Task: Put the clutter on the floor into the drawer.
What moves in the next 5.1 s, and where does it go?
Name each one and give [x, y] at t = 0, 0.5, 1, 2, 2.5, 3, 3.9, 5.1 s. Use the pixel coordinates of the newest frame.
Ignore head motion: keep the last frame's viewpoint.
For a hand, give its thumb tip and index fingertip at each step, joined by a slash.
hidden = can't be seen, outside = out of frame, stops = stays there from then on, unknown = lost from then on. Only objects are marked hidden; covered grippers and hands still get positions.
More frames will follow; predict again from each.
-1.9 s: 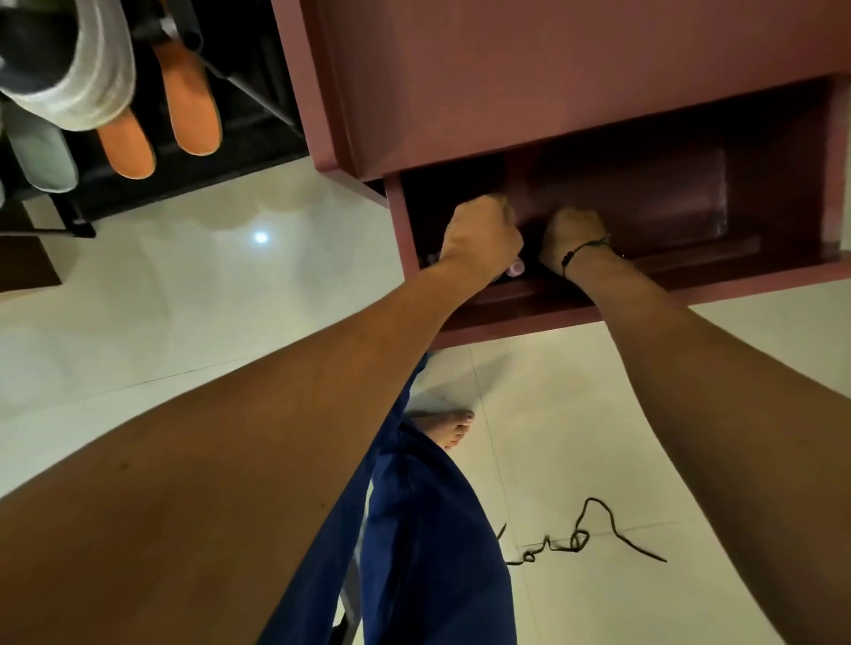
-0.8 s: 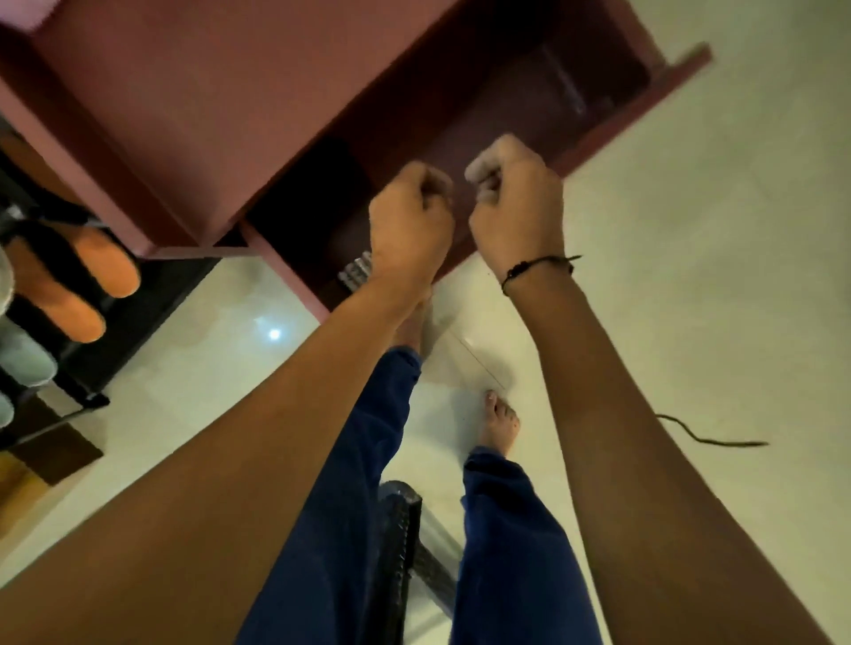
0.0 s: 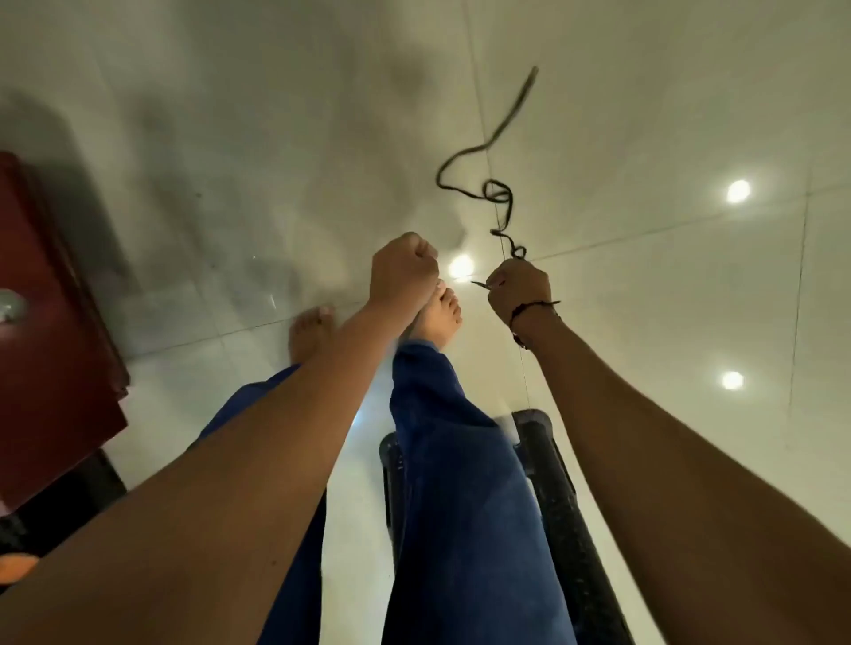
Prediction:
black shoelace: [493, 190] [493, 190] [501, 206] hidden hidden hidden hidden hidden
left hand: [420, 262]/[439, 257] [455, 276]/[467, 279] [447, 256]/[455, 263] unknown
right hand: [500, 282]/[495, 277] [497, 288]/[497, 282] [476, 288]/[479, 282] unknown

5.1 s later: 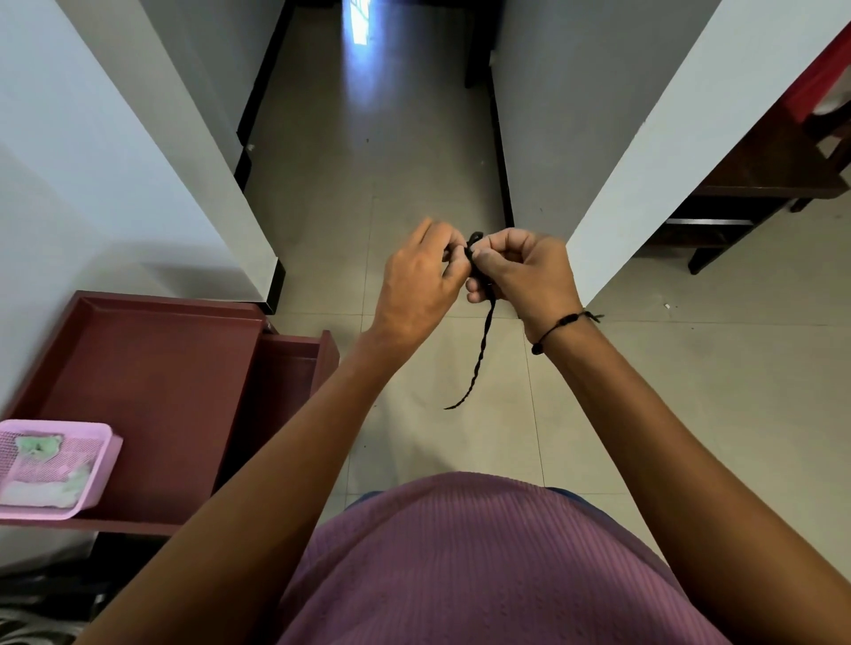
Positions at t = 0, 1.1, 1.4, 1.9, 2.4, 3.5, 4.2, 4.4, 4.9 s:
black shoelace: [487, 290] [498, 290] [499, 289] [495, 283] [479, 273] [452, 273] [415, 291] [411, 290] [397, 283]
left hand: [458, 242]/[455, 251] [482, 257]/[489, 261] [478, 250]/[486, 250] [477, 243]/[485, 247] [480, 238]/[487, 234] [448, 238]/[456, 234] [422, 246]/[425, 250] [411, 242]/[412, 249] [400, 236]/[396, 238]
right hand: [476, 253]/[469, 260] [499, 255]/[496, 258] [500, 257]/[495, 262] [501, 240]/[498, 247] [493, 242]/[493, 245] [466, 239]/[463, 246] [433, 252]/[434, 259] [433, 241]/[425, 236] [421, 234]/[418, 241]

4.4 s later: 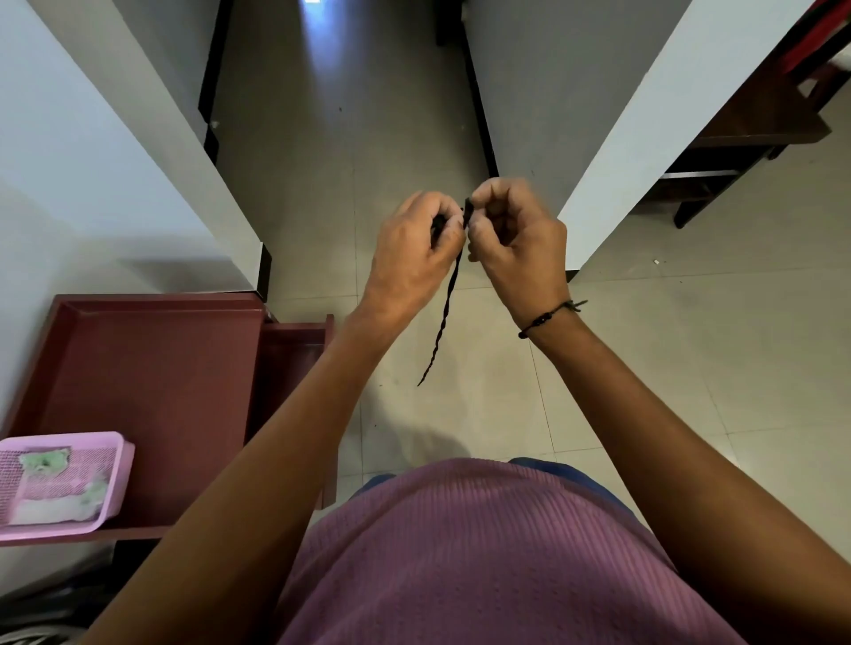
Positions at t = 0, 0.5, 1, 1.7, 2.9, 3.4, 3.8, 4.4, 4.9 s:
black shoelace: [456, 266] [439, 260] [439, 253] [471, 268] [474, 241] [509, 245] [523, 249] [540, 267] [542, 269]
left hand: [453, 216]/[452, 222] [440, 209]/[433, 212] [445, 191]/[440, 195] [473, 224]/[471, 227] [456, 209]/[463, 209] [473, 220]/[480, 224] [491, 211]/[502, 223] [512, 232]/[516, 241] [517, 244]/[518, 231]
right hand: [479, 213]/[471, 208] [463, 206]/[458, 214] [482, 188]/[471, 176] [496, 218]/[483, 219] [480, 237]/[488, 228] [509, 227]/[509, 215] [522, 239]/[525, 225] [532, 245]/[540, 231] [530, 251]/[537, 249]

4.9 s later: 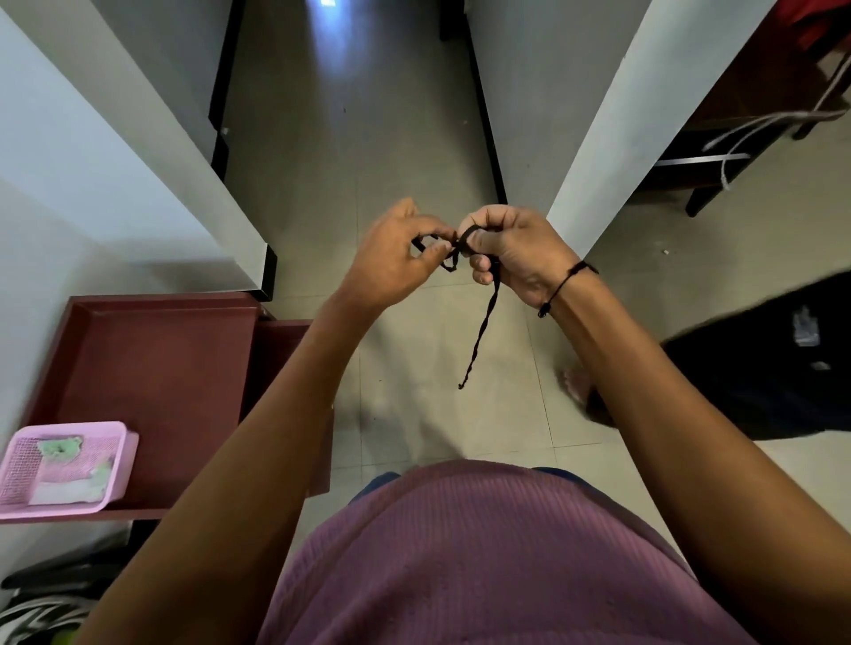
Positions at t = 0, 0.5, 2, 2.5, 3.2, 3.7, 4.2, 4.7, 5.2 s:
black shoelace: [476, 262] [441, 276] [463, 292] [482, 304] [492, 306] [491, 313] [472, 283] [462, 296] [454, 280]
left hand: [449, 238]/[455, 225] [373, 246]/[381, 233] [403, 260]/[408, 227] [468, 289]/[460, 297] [475, 265]/[481, 285] [495, 289]/[498, 296] [421, 248]/[428, 233] [465, 269]/[466, 282] [457, 250]/[463, 273]
right hand: [466, 245]/[465, 242] [466, 273]/[457, 271] [480, 282]/[473, 278] [480, 269]/[475, 265] [511, 269]/[503, 271] [489, 265]/[484, 267] [519, 268]/[506, 262] [492, 253]/[473, 257] [497, 234]/[467, 237]

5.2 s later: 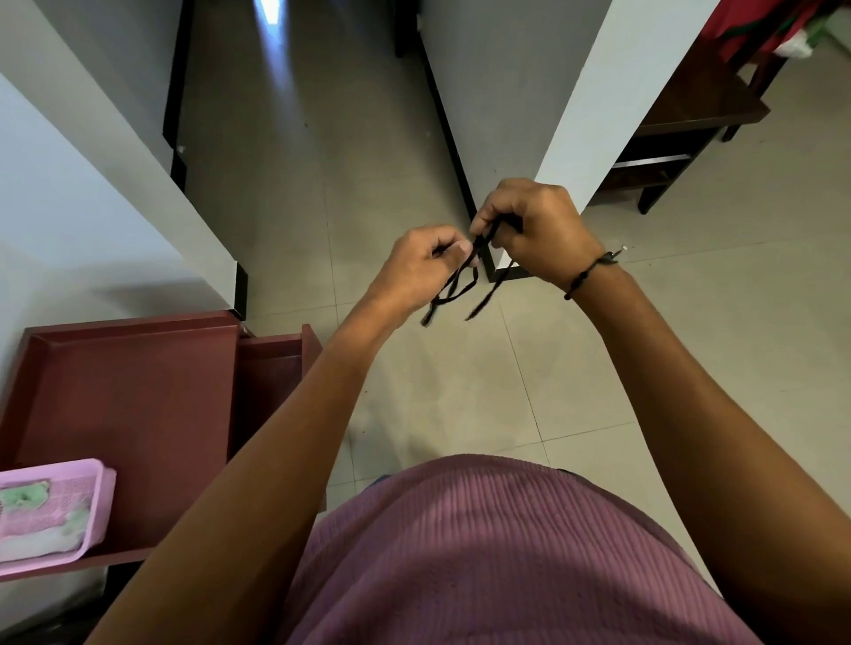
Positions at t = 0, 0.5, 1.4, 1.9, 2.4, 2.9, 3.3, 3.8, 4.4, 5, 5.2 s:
black shoelace: [465, 273] [476, 282] [494, 278] [435, 274] [422, 247] [457, 293] [462, 333] [441, 338] [443, 326] [454, 314] [453, 280]
left hand: [466, 244]/[474, 265] [475, 250]/[479, 251] [490, 241]/[489, 251] [347, 187]/[365, 186] [419, 190]/[444, 194] [456, 243]/[472, 241] [419, 236]/[432, 216] [425, 242]/[428, 221] [428, 231]/[439, 221] [415, 191]/[433, 179] [407, 172]/[425, 161]
right hand: [504, 225]/[476, 230] [492, 236]/[472, 234] [520, 235]/[503, 235] [559, 284]/[544, 288] [495, 274]/[482, 274] [461, 230]/[466, 231] [508, 227]/[510, 211] [455, 251]/[453, 249] [453, 245]/[463, 260] [436, 294]/[433, 254] [447, 256]/[442, 270]

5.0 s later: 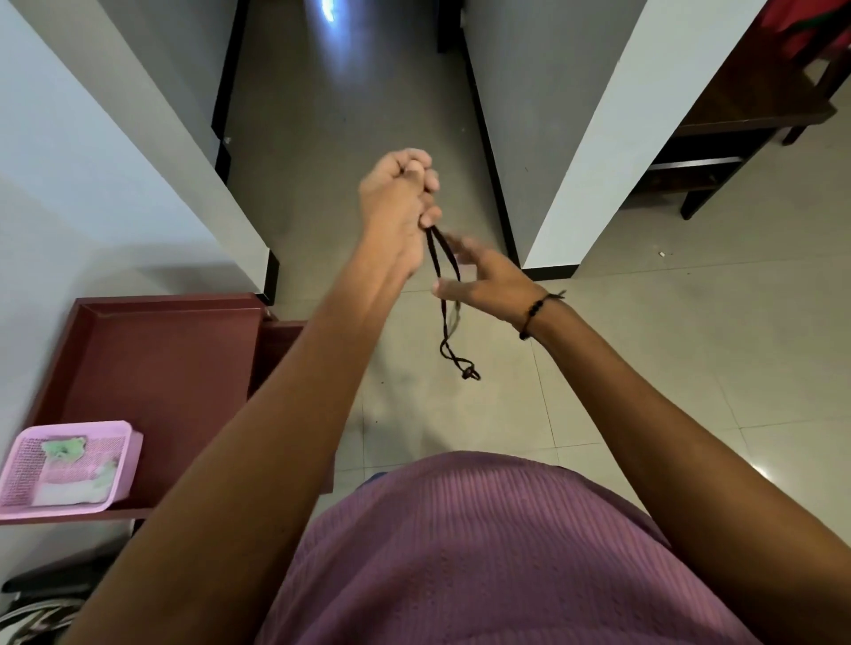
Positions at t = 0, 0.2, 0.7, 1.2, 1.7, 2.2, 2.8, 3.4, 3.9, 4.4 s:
black shoelace: [447, 306] [447, 273] [438, 297] [400, 234] [400, 251] [472, 264] [458, 289] [468, 286] [477, 279] [469, 286]
left hand: [415, 182]/[429, 171] [407, 164]/[422, 153] [438, 250]/[451, 241] [346, 202]/[367, 210] [354, 206]/[368, 211] [468, 260]/[468, 255] [452, 249]/[461, 255] [482, 272]/[471, 279] [498, 287]/[479, 277] [463, 270]/[459, 296]
right hand: [432, 286]/[434, 246] [444, 248]/[437, 262] [467, 273]/[469, 290] [506, 282]/[507, 296] [504, 304]/[501, 293] [487, 282]/[484, 250] [500, 271]/[492, 260] [489, 265]/[490, 252] [490, 271]/[484, 265] [515, 234]/[529, 262]

